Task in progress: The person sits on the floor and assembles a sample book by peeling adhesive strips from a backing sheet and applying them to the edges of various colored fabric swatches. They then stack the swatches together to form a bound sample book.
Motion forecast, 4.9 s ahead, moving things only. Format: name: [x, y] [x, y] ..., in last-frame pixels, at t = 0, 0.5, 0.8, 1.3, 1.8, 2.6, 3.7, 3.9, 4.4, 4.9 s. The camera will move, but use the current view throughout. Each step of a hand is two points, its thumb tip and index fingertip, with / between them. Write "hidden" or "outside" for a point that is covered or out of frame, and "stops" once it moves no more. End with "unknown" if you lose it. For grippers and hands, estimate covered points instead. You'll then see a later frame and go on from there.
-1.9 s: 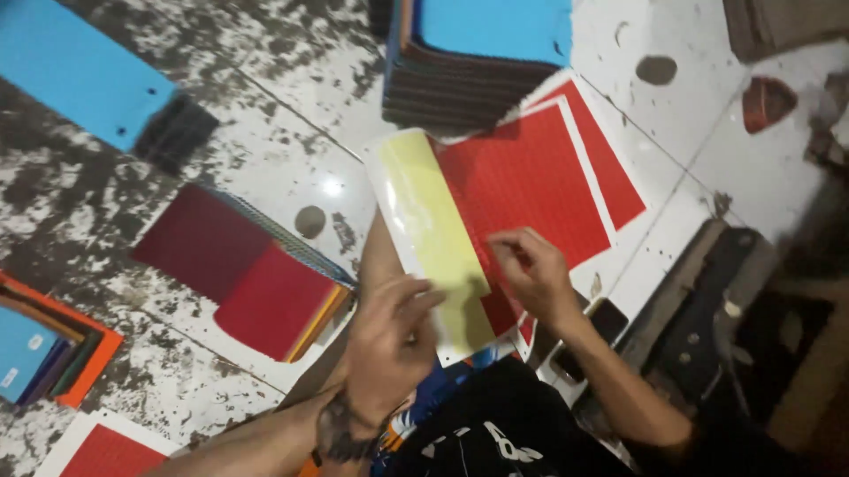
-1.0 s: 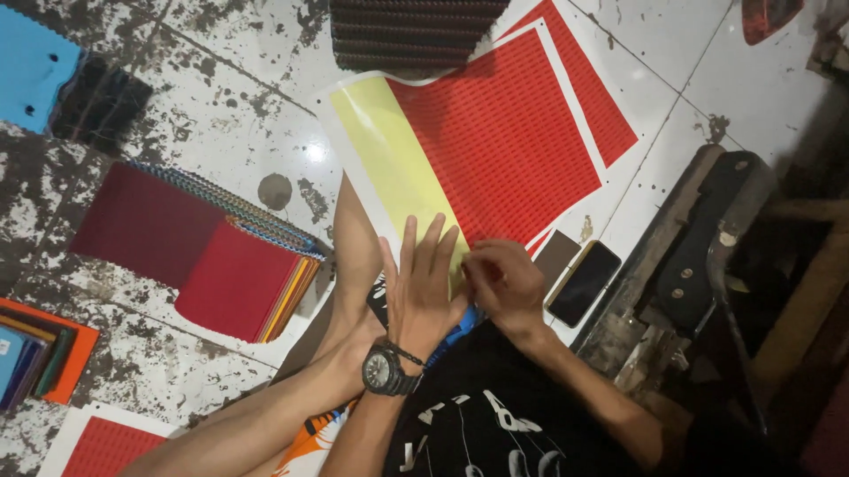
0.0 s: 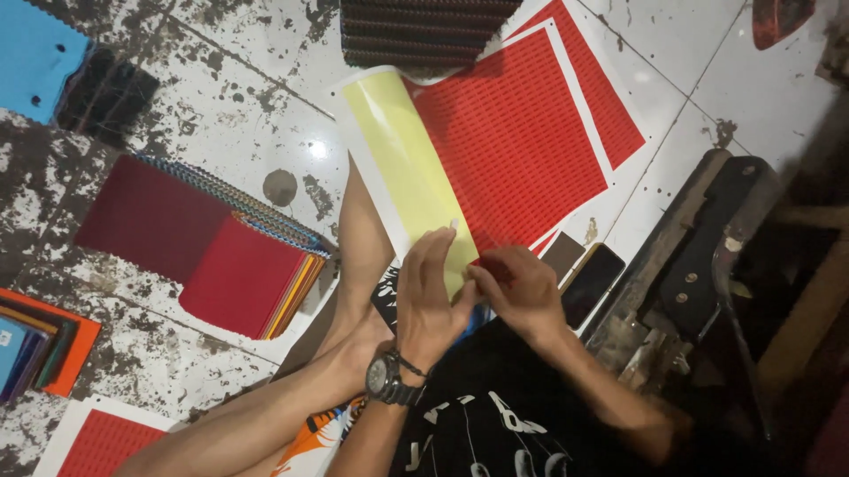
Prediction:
left hand: [470, 272]/[454, 231] [469, 268]/[443, 222] [468, 271]/[443, 217] [468, 268]/[443, 225] [472, 270]/[457, 227] [471, 278]/[469, 226] [471, 271]/[486, 232] [475, 277]/[451, 231] [485, 282]/[465, 231] [468, 282]/[478, 228]
right hand: [468, 273]/[479, 258] [479, 271]/[482, 263] [493, 268]/[477, 253] [493, 268]/[494, 248] [470, 275]/[474, 272] [490, 289]/[469, 272] [487, 275]/[495, 262] [490, 270]/[486, 257] [493, 280]/[478, 268] [474, 283]/[484, 274]

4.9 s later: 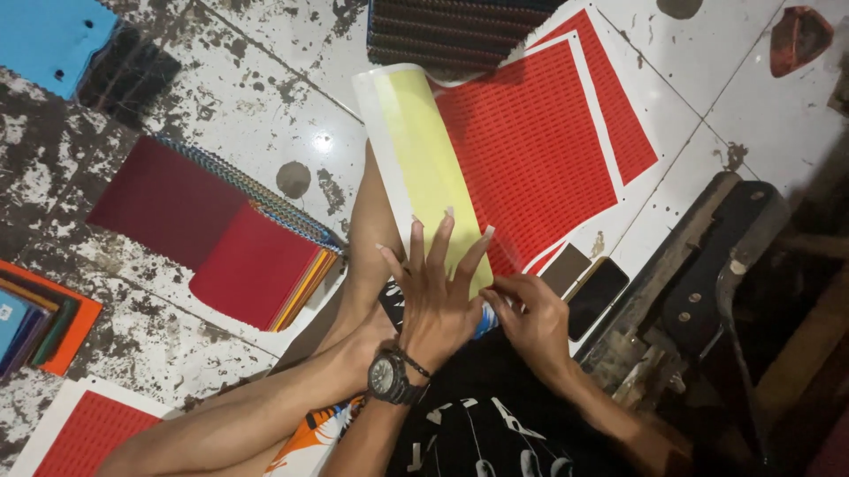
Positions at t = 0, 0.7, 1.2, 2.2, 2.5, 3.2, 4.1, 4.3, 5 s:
small red sticker: hidden hidden hidden hidden hidden hidden [275, 377] [206, 367] [145, 292]
left hand: [475, 287]/[491, 234] [484, 291]/[480, 236] [468, 280]/[432, 225] [495, 311]/[495, 258] [498, 302]/[498, 245] [406, 277]/[379, 230] [236, 328]/[217, 289] [152, 324]/[189, 292] [86, 262]/[117, 234]
right hand: [480, 289]/[491, 280] [501, 289]/[505, 277] [486, 299]/[465, 294] [488, 302]/[499, 292] [489, 300]/[495, 295] [417, 332]/[426, 314] [287, 326]/[314, 330] [257, 242]/[221, 247] [149, 223]/[155, 225]

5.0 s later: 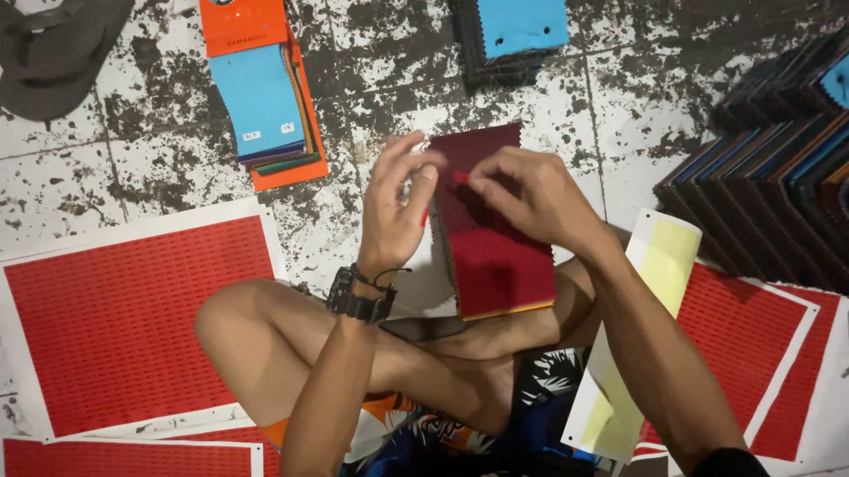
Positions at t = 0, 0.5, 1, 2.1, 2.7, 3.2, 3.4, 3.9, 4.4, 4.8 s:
small red sticker: [460, 178] [446, 146] hidden hidden hidden hidden hidden hidden hidden hidden
small red sticker: hidden hidden hidden [431, 154] [447, 148] [450, 143] [450, 144] hidden hidden hidden
small red sticker: hidden hidden hidden [405, 134] hidden hidden hidden hidden [430, 159] [443, 152]
small red sticker: [424, 217] hidden hidden [390, 183] hidden hidden hidden hidden [391, 180] [422, 187]
left hand: [429, 172]/[444, 165] [410, 176]/[429, 161] [420, 172]/[441, 157] [394, 156]/[398, 121] [400, 167]/[413, 140] [410, 167]/[437, 154] [416, 166]/[439, 154] [390, 163]/[402, 123] [399, 158]/[398, 115] [411, 159]/[412, 119]
right hand: [478, 181]/[472, 182] [459, 151]/[456, 152] [457, 152]/[458, 159] [466, 191]/[455, 170] [461, 151]/[456, 152] [458, 147]/[458, 153] [473, 146]/[474, 129] [468, 141]/[471, 145] [452, 158]/[448, 153] [456, 160]/[454, 160]

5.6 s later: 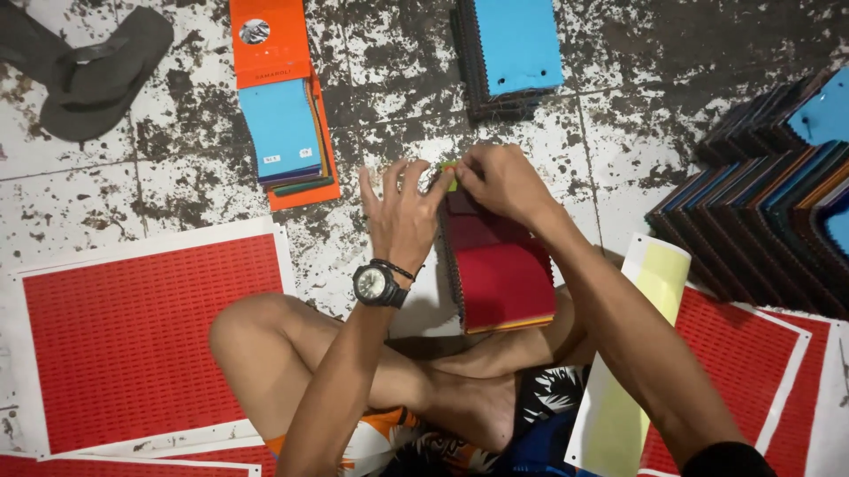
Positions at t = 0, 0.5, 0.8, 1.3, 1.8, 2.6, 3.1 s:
small red sticker: hidden hidden hidden [451, 187] [456, 171] [453, 168] hidden
left hand: [422, 190]/[448, 178] [415, 193]/[437, 169] [403, 181]/[400, 143] [419, 173]/[416, 139] [410, 179]/[423, 156] [426, 189]/[450, 177] [408, 194]/[421, 163]
right hand: [460, 176]/[466, 179] [475, 160]/[475, 159] [474, 170]/[482, 178] [467, 187]/[463, 185] [468, 175]/[466, 178] [474, 171]/[470, 151] [476, 174]/[474, 172]

